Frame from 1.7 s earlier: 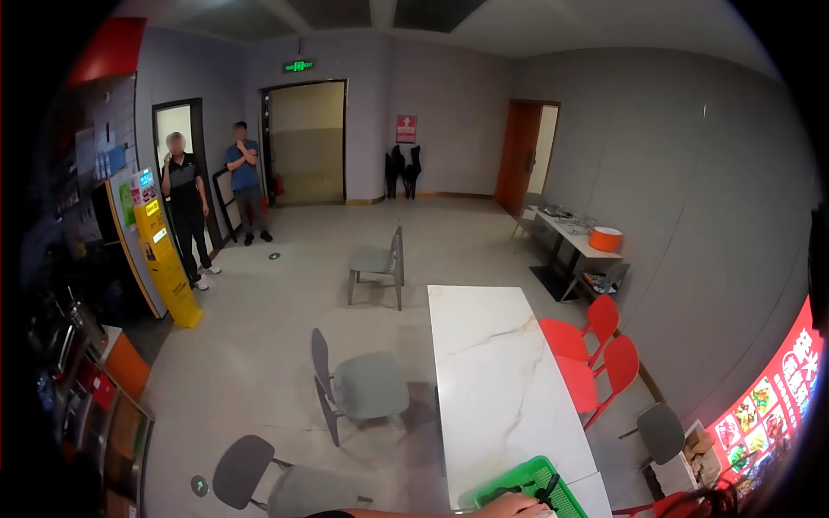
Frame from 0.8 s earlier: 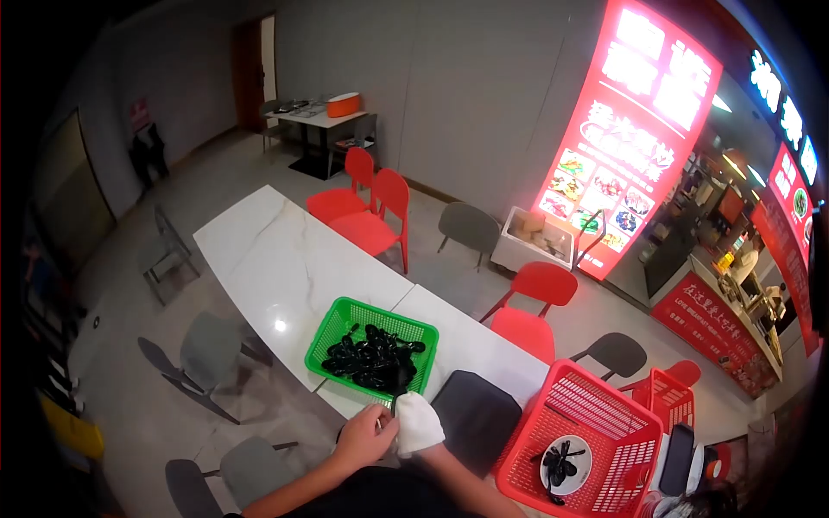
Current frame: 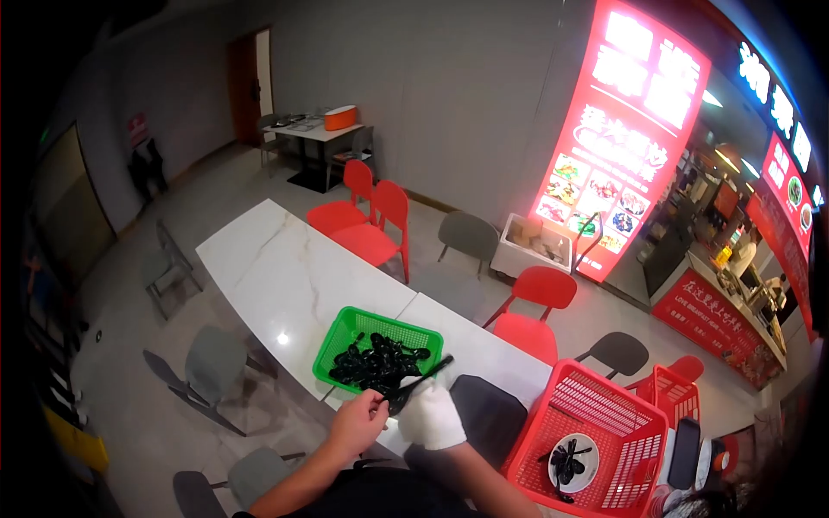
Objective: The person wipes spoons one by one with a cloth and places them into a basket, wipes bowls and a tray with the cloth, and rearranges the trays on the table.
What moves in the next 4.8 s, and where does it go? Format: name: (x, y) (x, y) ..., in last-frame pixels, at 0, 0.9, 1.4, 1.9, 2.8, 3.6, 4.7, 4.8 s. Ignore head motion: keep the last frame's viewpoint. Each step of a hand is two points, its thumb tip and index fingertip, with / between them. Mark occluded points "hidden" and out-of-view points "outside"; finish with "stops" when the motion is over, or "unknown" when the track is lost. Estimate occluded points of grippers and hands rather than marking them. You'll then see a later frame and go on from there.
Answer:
white cloth: (431, 414) (434, 401) (415, 426) (421, 431) (446, 434) (436, 426) (384, 412) (392, 415)
black spoon: (420, 381) (416, 399) (427, 394) (431, 397) (414, 412) (441, 395) (363, 362) (360, 366)
left hand: (388, 407)/(383, 404) (396, 422)/(400, 431) (398, 421)/(401, 423) (417, 388)/(432, 395) (396, 406)/(387, 403) (423, 434)/(421, 438) (364, 342)/(357, 347) (357, 331)/(352, 337)
right hand: (407, 411)/(410, 410) (409, 385)/(408, 389) (406, 418)/(400, 409) (399, 426)/(397, 408) (432, 424)/(434, 419) (423, 405)/(414, 406) (372, 410)/(375, 394) (377, 409)/(378, 396)

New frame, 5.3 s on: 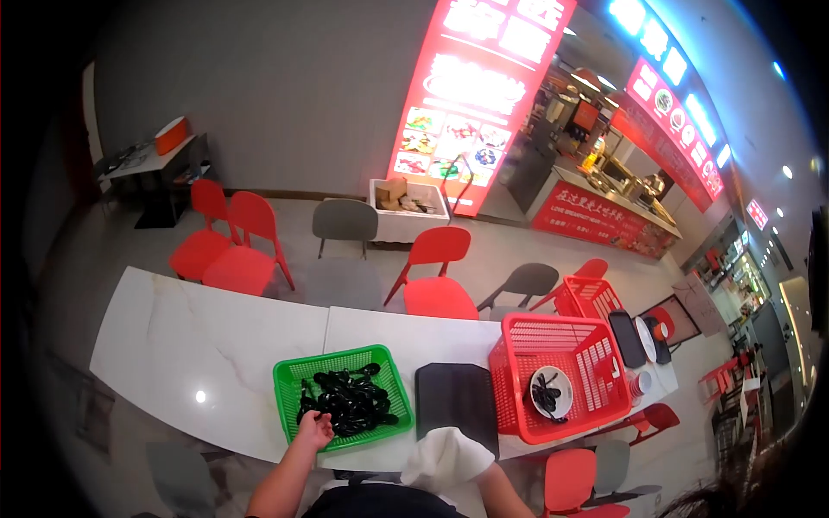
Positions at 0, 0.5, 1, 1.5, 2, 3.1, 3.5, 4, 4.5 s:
white cloth: (444, 460) (541, 449) (626, 465) (630, 453) (527, 438) (394, 446) (388, 440) (389, 416) (433, 397)
black spoon: hidden hidden (543, 411) (549, 410) (521, 416) (365, 397) (376, 400) (395, 388) (413, 427)
left hand: (317, 411)/(323, 415) (432, 394)/(432, 393) (549, 416)/(534, 417) (545, 409)/(539, 415) (520, 402)/(505, 405) (382, 428)/(375, 419) (367, 409)/(368, 424) (392, 433)/(390, 414) (416, 435)/(414, 442)
right hand: (439, 447)/(425, 446) (526, 449)/(521, 438) (620, 463)/(621, 454) (635, 445)/(627, 444) (509, 437)/(505, 426) (380, 440)/(375, 424) (383, 430)/(367, 409) (381, 413)/(374, 398) (439, 389)/(436, 378)

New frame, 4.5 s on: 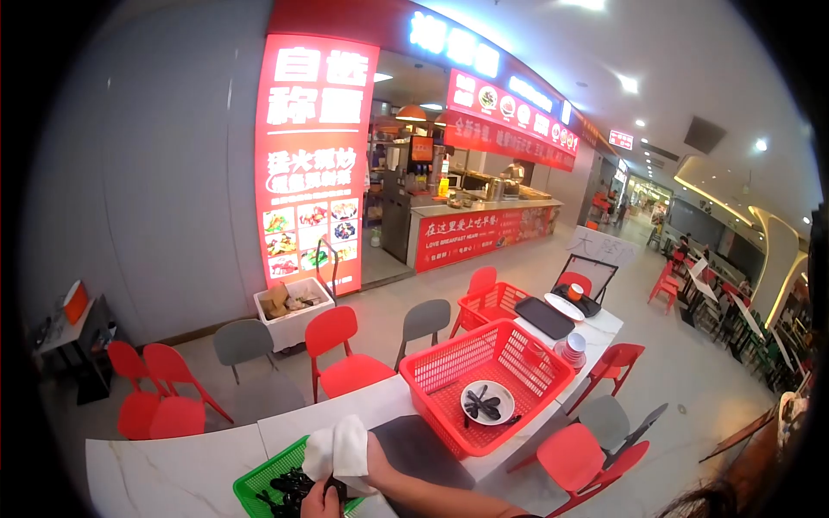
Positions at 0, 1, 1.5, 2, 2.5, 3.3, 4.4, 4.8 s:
white cloth: (338, 453) (343, 478) (350, 470) (342, 493) (342, 504) (347, 506) (352, 468) (349, 506)
black spoon: (332, 483) (351, 455) (347, 459) (346, 465) (305, 490) (295, 500) (353, 472) (325, 487)
left hand: (332, 488)/(339, 495) (335, 491)/(334, 478) (338, 495)/(341, 496) (332, 506)/(335, 508) (293, 483)/(287, 476) (292, 498)/(287, 507) (370, 510)/outside (336, 487)/(331, 484)
right hand: (339, 445)/(333, 437) (325, 482)/(319, 473) (346, 465)/(342, 457) (348, 497)/(336, 490) (334, 509)/(320, 504) (346, 496)/(334, 493) (356, 456)/(346, 454) (341, 494)/(329, 490)

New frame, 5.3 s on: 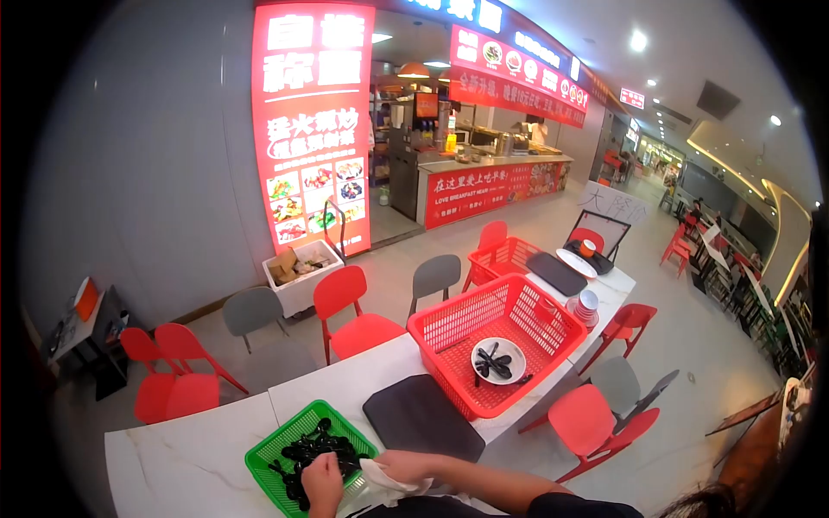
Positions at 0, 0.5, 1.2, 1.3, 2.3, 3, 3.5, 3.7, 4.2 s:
white cloth: (382, 486) (478, 448) (551, 394) (563, 393) (617, 399) (550, 380) (537, 364) (540, 369) (539, 403)
black spoon: hidden hidden hidden hidden (479, 364) (548, 364) (535, 361) (541, 356) (530, 394)
left hand: (332, 455)/(332, 462) (289, 478)/(293, 478) (463, 395)/(462, 391) (495, 378)/(493, 374) (490, 371)/(486, 371) (543, 374)/(539, 384) (534, 386)/(532, 387) (539, 378)/(533, 381) (534, 392)/(522, 392)
right hand: (376, 475)/(373, 476) (465, 424)/(457, 433) (541, 392)/(532, 386) (554, 390)/(543, 385) (620, 386)/(608, 383) (557, 369)/(546, 365) (544, 358)/(538, 351) (545, 360)/(538, 351) (541, 397)/(533, 398)

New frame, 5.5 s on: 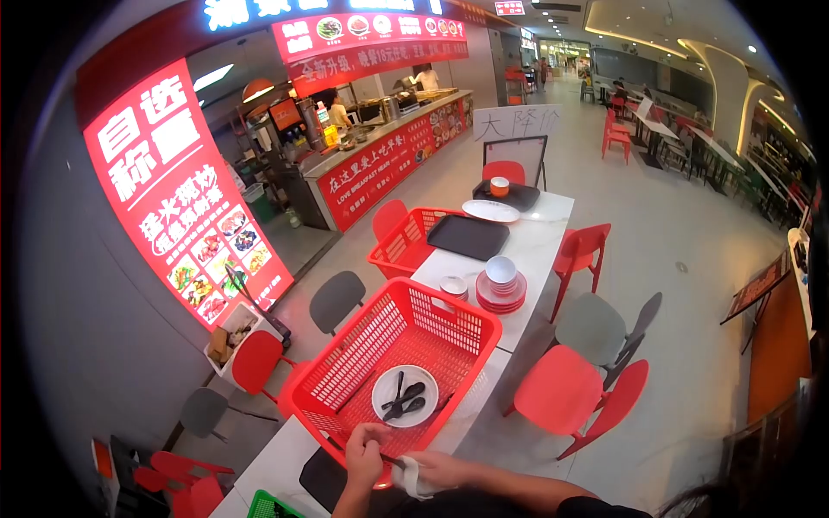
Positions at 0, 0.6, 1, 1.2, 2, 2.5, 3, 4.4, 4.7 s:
white cloth: (409, 477) (418, 473) (408, 476) (415, 476) (411, 477) (415, 479) (401, 492) outside outside
black spoon: (391, 460) (388, 455) (388, 452) (388, 454) (389, 458) (389, 459) (376, 474) outside outside
left hand: (374, 444)/(382, 432) (368, 438)/(373, 431) (365, 436)/(368, 428) (365, 436)/(369, 429) (372, 439)/(377, 433) (369, 441)/(373, 431) (357, 456)/(359, 447) outside outside
right hand: (414, 472)/(397, 470) (413, 461)/(411, 462) (410, 465)/(399, 461) (413, 462)/(403, 461) (411, 471)/(402, 470) (411, 467)/(410, 469) (399, 484)/(393, 482) outside outside

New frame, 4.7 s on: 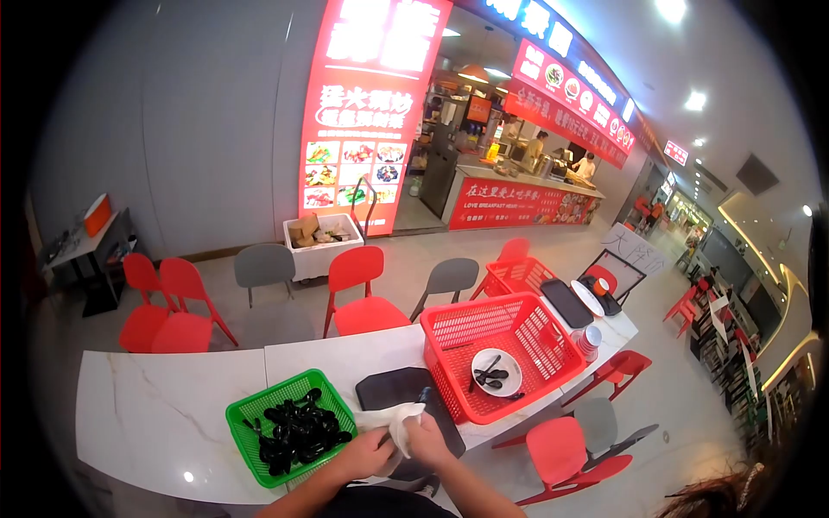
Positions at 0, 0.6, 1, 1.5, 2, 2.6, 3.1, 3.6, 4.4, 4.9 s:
white cloth: (394, 423) (385, 427) (385, 423) (402, 410) (394, 417) (407, 412) (380, 441) (378, 435) (440, 429) (423, 435)
black spoon: (408, 414) (405, 406) (409, 402) (410, 409) (385, 441) (393, 439) (402, 409) (385, 398) (271, 444) hidden
left hand: (397, 441)/(398, 435) (382, 432)/(387, 425) (382, 430)/(386, 423) (391, 436)/(391, 426) (383, 452)/(383, 444) (389, 454)/(388, 448) (378, 444)/(382, 435) (377, 442)/(378, 424) (276, 451)/(274, 450) (359, 455)/(350, 438)
right hand: (406, 419)/(394, 417) (391, 423)/(381, 423) (395, 420)/(385, 418) (421, 403)/(410, 401) (407, 405)/(393, 412) (433, 393)/(413, 400) (387, 435)/(379, 434) (381, 426)/(375, 429) (464, 407)/(434, 407) (455, 411)/(425, 410)

